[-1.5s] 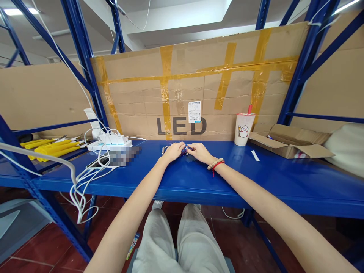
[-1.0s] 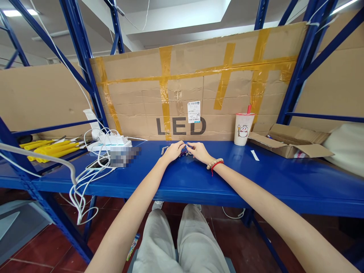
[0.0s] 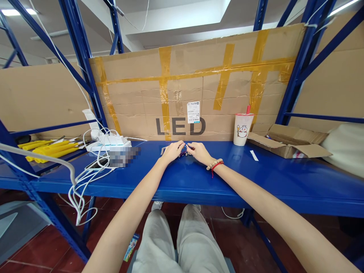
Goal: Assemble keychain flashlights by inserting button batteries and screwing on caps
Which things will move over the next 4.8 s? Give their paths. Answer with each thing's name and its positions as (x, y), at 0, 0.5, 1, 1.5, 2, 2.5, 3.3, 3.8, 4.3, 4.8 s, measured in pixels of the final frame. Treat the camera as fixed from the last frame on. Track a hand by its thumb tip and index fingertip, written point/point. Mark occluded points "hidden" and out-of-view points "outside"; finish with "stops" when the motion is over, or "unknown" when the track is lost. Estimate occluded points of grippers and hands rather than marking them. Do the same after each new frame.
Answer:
left hand: (184, 143)/(185, 148) (186, 147)/(188, 148) (187, 149)/(188, 149) (186, 149)/(186, 149) (187, 148)/(188, 145) (187, 145)/(189, 145) (180, 147)/(179, 145) (169, 150)/(166, 147) (174, 150)/(174, 146) (178, 151)/(175, 151)
right hand: (187, 147)/(188, 153) (189, 143)/(189, 147) (191, 142)/(190, 145) (193, 144)/(193, 150) (189, 143)/(188, 146) (189, 142)/(189, 145) (191, 149)/(188, 149) (192, 150)/(189, 149) (192, 150)/(189, 149) (190, 154)/(187, 152)

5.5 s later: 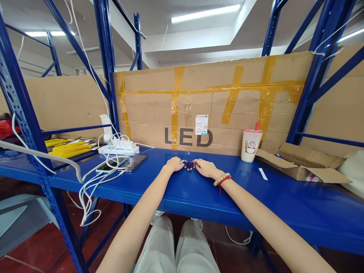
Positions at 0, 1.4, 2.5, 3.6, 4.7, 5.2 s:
left hand: (183, 163)/(182, 166) (190, 154)/(190, 159) (188, 150)/(188, 160) (190, 156)/(189, 163) (193, 155)/(192, 158) (194, 155)/(192, 158)
right hand: (197, 164)/(192, 162) (194, 155)/(195, 161) (192, 157)/(189, 151) (190, 162)/(192, 169) (197, 154)/(198, 161) (197, 154)/(196, 159)

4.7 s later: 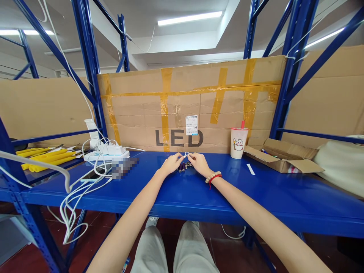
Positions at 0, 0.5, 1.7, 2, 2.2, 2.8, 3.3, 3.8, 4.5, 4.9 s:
left hand: (185, 156)/(184, 159) (185, 157)/(184, 160) (186, 157)/(180, 166) (183, 155)/(182, 162) (182, 154)/(181, 156) (185, 158)/(184, 157) (186, 158)/(186, 159) (186, 156)/(187, 159) (186, 162)/(184, 162) (175, 156)/(179, 158)

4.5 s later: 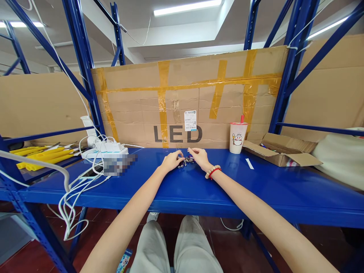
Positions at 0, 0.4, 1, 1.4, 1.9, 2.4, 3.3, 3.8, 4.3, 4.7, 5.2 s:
left hand: (184, 157)/(183, 158) (174, 152)/(177, 154) (179, 158)/(176, 160) (186, 163)/(185, 157) (178, 161)/(180, 159) (176, 160)/(174, 159) (180, 154)/(177, 159) (181, 155)/(178, 159) (181, 155)/(178, 160) (181, 158)/(178, 162) (181, 158)/(178, 162)
right hand: (189, 148)/(187, 151) (188, 153)/(188, 155) (189, 155)/(189, 157) (189, 155)/(189, 156) (193, 153)/(193, 156) (194, 155)/(194, 158) (186, 159)/(186, 160) (184, 159)/(187, 161) (185, 159)/(187, 161) stops

